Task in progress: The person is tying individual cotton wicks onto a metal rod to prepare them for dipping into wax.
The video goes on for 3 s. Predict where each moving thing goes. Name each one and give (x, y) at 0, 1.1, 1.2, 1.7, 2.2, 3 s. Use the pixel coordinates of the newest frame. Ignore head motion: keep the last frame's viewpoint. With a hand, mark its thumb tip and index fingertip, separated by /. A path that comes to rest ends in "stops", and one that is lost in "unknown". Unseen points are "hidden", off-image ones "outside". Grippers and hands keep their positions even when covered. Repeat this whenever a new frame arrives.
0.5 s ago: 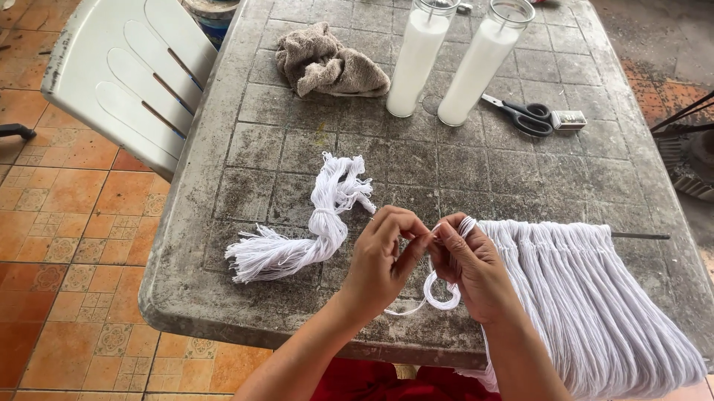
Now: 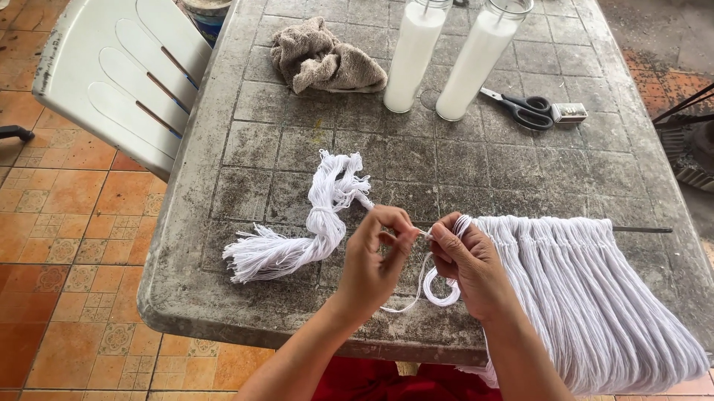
looped white cotton wick strands: (442, 275) (446, 262) (445, 260) (443, 257) (454, 251) (557, 233)
left hand: (415, 234)/(408, 237) (413, 258)/(420, 249) (415, 250)/(422, 239) (424, 215)/(428, 204) (449, 242)/(434, 241) (348, 211)/(346, 181)
right hand: (439, 227)/(433, 237) (447, 229)/(425, 229) (427, 242)/(412, 240) (463, 226)/(454, 240) (496, 216)/(455, 195) (553, 217)/(543, 225)

